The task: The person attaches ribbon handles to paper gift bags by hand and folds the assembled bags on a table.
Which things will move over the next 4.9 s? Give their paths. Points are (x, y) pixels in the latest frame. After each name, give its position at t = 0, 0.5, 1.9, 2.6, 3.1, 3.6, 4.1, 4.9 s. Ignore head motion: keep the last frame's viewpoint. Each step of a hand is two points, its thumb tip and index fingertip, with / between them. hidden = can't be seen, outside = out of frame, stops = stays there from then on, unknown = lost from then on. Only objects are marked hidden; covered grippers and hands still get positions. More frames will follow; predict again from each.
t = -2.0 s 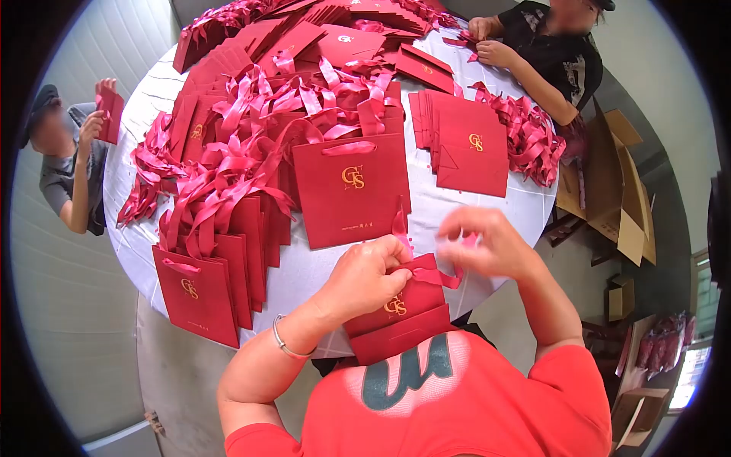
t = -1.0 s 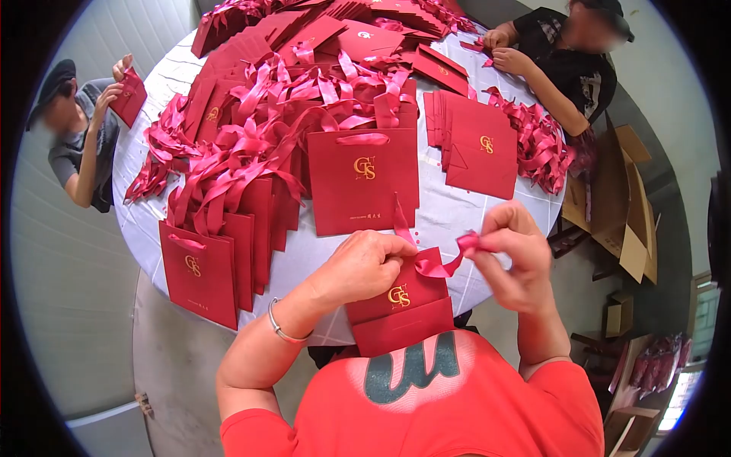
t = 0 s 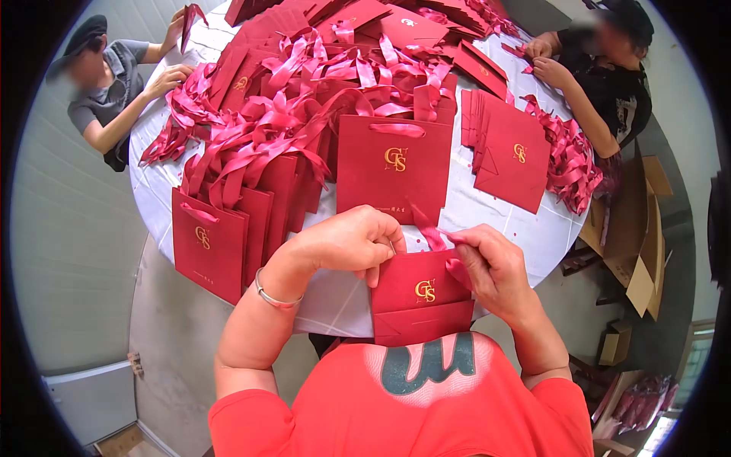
small red paper gift bag with gold logo: (423, 297) (417, 299) (412, 303) (412, 307) (421, 305) (431, 310) stops
pink satin ribbon: (443, 244) (428, 240) (428, 238) (424, 231) (443, 273) (438, 316) (424, 317) (440, 276)
left hand: (388, 255)/(399, 255) (379, 257)/(395, 261) (380, 258)/(391, 264) (384, 255)/(388, 264) (394, 282)/(407, 261) (400, 286)/(420, 282) (396, 285)/(402, 284) (399, 294)/(401, 286)
right hand: (461, 251)/(457, 237) (415, 276)/(417, 269) (407, 279)/(406, 274) (404, 274)/(403, 265) (443, 244)/(430, 242) (409, 270)/(394, 260) (405, 275)/(391, 260) (425, 234)/(424, 228)

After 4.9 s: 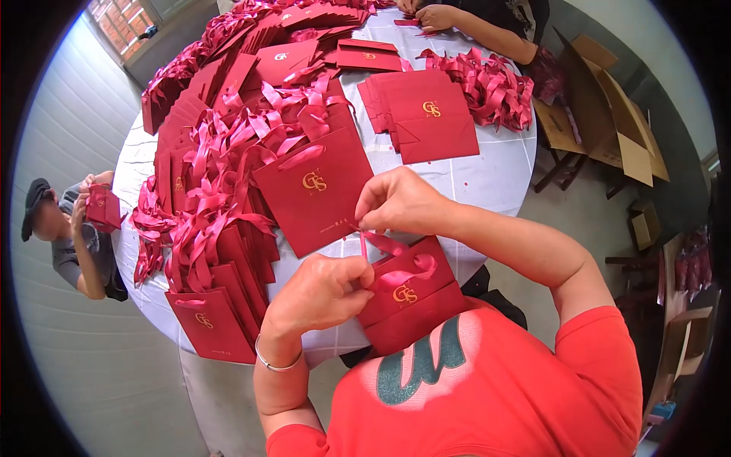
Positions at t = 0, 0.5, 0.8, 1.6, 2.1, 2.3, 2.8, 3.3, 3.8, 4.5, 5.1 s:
left hand: (367, 294)/(362, 286) (369, 289)/(362, 280) (369, 290)/(362, 281) (378, 290)/(375, 283) (379, 289)/(376, 282) (380, 292)/(376, 286) (377, 289)/(372, 281) (381, 287)/(375, 280) (381, 287)/(376, 279) (381, 287)/(376, 280) (371, 287)/(364, 255)
right hand: (366, 231)/(363, 226) (426, 264)/(423, 255) (415, 266)/(424, 251) (384, 240)/(379, 233) (389, 230)/(383, 231) (371, 237)/(369, 237) (367, 240)/(368, 229) (377, 234)/(373, 230) (393, 255)/(377, 243) (392, 246)/(386, 234) (377, 221)/(382, 220)

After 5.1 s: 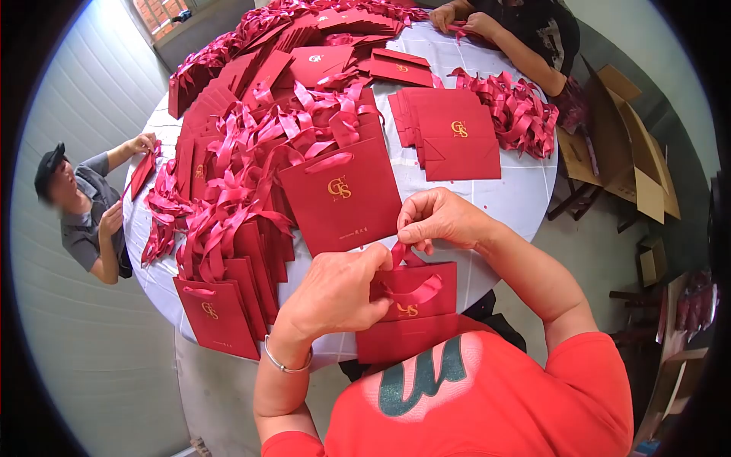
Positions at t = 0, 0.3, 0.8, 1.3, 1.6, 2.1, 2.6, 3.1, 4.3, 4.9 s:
small red paper gift bag with gold logo: (407, 312) (400, 317) (404, 311) (413, 299) (440, 314) (415, 280) (402, 291) (399, 284) (383, 301) (381, 299)
pink satin ribbon: (409, 265) (417, 259) (418, 228) (438, 217) (442, 278) (381, 213) (381, 211) (372, 206) (347, 209) (327, 218)
pink satin ribbon: hidden hidden hidden hidden hidden hidden hidden (518, 121) (423, 234) (398, 235)
left hand: (385, 298)/(382, 266) (397, 297)/(390, 266) (401, 296)/(392, 263) (402, 285)/(395, 247) (422, 339)/(429, 267) (387, 283)/(394, 248) (373, 260)/(356, 246) (366, 251)/(347, 247) (381, 259)/(371, 252) (378, 251)/(363, 246)
right hand: (399, 234)/(402, 234) (398, 232)/(413, 233) (412, 187)/(425, 194) (443, 172)/(448, 184) (454, 285)/(474, 257) (400, 146)/(389, 140) (510, 159)/(513, 146) (510, 122)/(516, 131) (424, 245)/(427, 228) (396, 248)/(393, 233)

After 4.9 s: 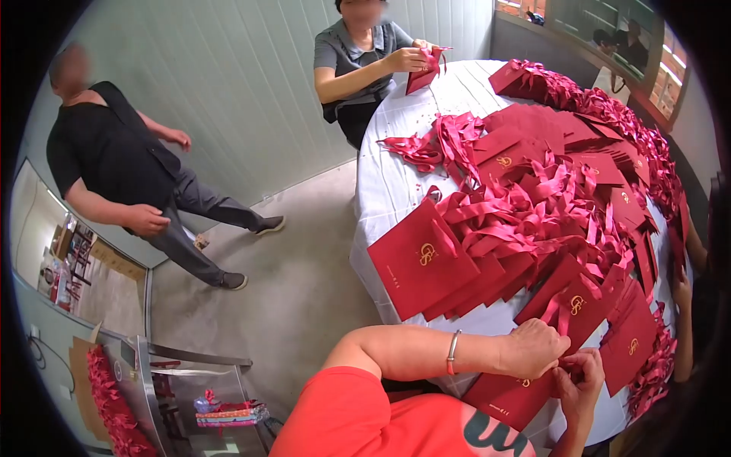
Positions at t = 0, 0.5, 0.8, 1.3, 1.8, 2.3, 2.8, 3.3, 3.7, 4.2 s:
pink satin ribbon: (556, 312) (558, 317) (559, 317) (557, 318) (559, 317) (556, 318) (559, 316) (556, 319) (558, 317) (564, 327)
pink satin ribbon: (568, 368) (572, 380) (574, 382) (593, 369) (595, 367) (596, 368) (599, 368) (593, 370) (587, 373) (565, 392)
left hand: (551, 362)/(550, 350) (555, 369)/(551, 363) (554, 359)/(550, 359) (549, 359)/(548, 366) (551, 358)/(551, 360) (547, 357)/(549, 359) (551, 359)/(552, 363) (548, 360)/(552, 359) (551, 363)/(556, 362) (551, 384)/(559, 370)
right hand: (557, 372)/(569, 364) (579, 362)/(576, 361) (579, 374)/(584, 363) (560, 382)/(567, 374) (557, 379)/(564, 377) (558, 379)/(562, 378) (563, 382)/(566, 380) (552, 377)/(557, 376) (561, 372)/(569, 371) (565, 370)/(560, 368)

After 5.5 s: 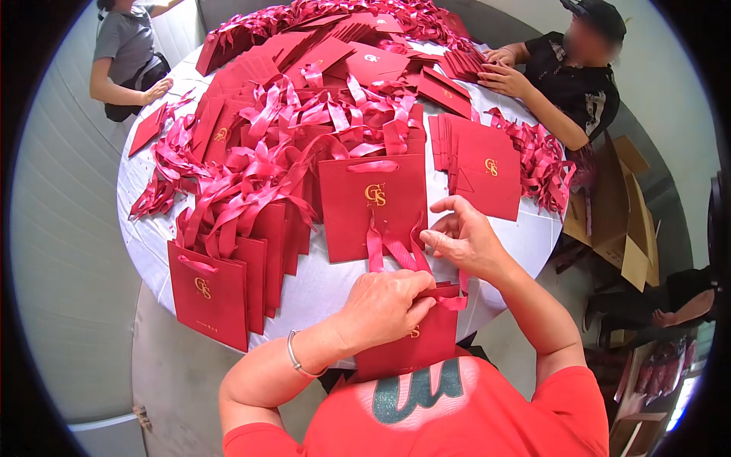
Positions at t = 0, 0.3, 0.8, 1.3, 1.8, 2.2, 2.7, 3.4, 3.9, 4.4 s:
small red paper gift bag with gold logo: (407, 331) (411, 332) (412, 333) (426, 336) (418, 331) (417, 332) (412, 331) (408, 322) stops
pink satin ribbon: (386, 248) (392, 246) (399, 240) (412, 250) (404, 242) (403, 245) (396, 242) (389, 234) (379, 231) (386, 233)
pink satin ribbon: (448, 288) (444, 281) (442, 271) (432, 274) (438, 270) (438, 271) (448, 287) (480, 291) (429, 257) (425, 255)
left hand: (429, 302)/(426, 290) (433, 304)/(433, 291) (432, 303)/(434, 289) (436, 303)/(433, 291) (438, 301)/(436, 292) (434, 299)/(433, 289) (428, 291)/(422, 286) (421, 278)/(412, 275) (400, 273)/(415, 262) (379, 288)/(386, 278)
right hand: (422, 237)/(432, 219) (421, 268)/(427, 242) (427, 248)/(427, 223) (428, 235)/(427, 225) (428, 214)/(420, 227) (425, 217)/(420, 226) (450, 301)/(455, 283) (538, 322)/(525, 308) (434, 283)/(438, 275) (423, 281)/(422, 270)

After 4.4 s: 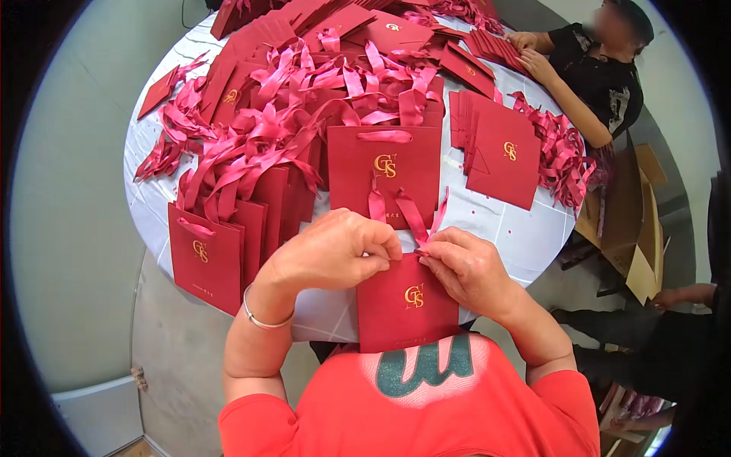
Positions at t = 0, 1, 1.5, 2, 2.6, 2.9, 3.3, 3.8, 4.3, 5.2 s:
small red paper gift bag with gold logo: (409, 302) (408, 300) (405, 301) (406, 301) (409, 302) (406, 305) (411, 297) (417, 301) (422, 301) (434, 307)
pink satin ribbon: (393, 207) (393, 210) (393, 211) (393, 211) (398, 211) (399, 211) (397, 207) (392, 202) (395, 205) (438, 223)
pink satin ribbon: (432, 234) (434, 229) (433, 227) (433, 226) (440, 225) (438, 230) (445, 216) (432, 291) (433, 297) (430, 249)
left hand: (380, 264)/(388, 254) (384, 260)/(384, 265) (382, 257)/(385, 264) (382, 257)/(383, 264) (378, 254)/(387, 259) (378, 253)/(385, 259) (382, 257)/(389, 262) (403, 269)/(399, 265) (407, 268)/(403, 260) (412, 284)/(420, 263)
right hand: (427, 262)/(427, 250) (415, 277)/(415, 267) (404, 273)/(407, 269) (403, 272)/(409, 270) (399, 278)/(403, 277) (394, 276)/(396, 272) (394, 269)/(402, 256) (402, 248)/(395, 240) (396, 257)/(388, 256) (415, 177)/(422, 170)

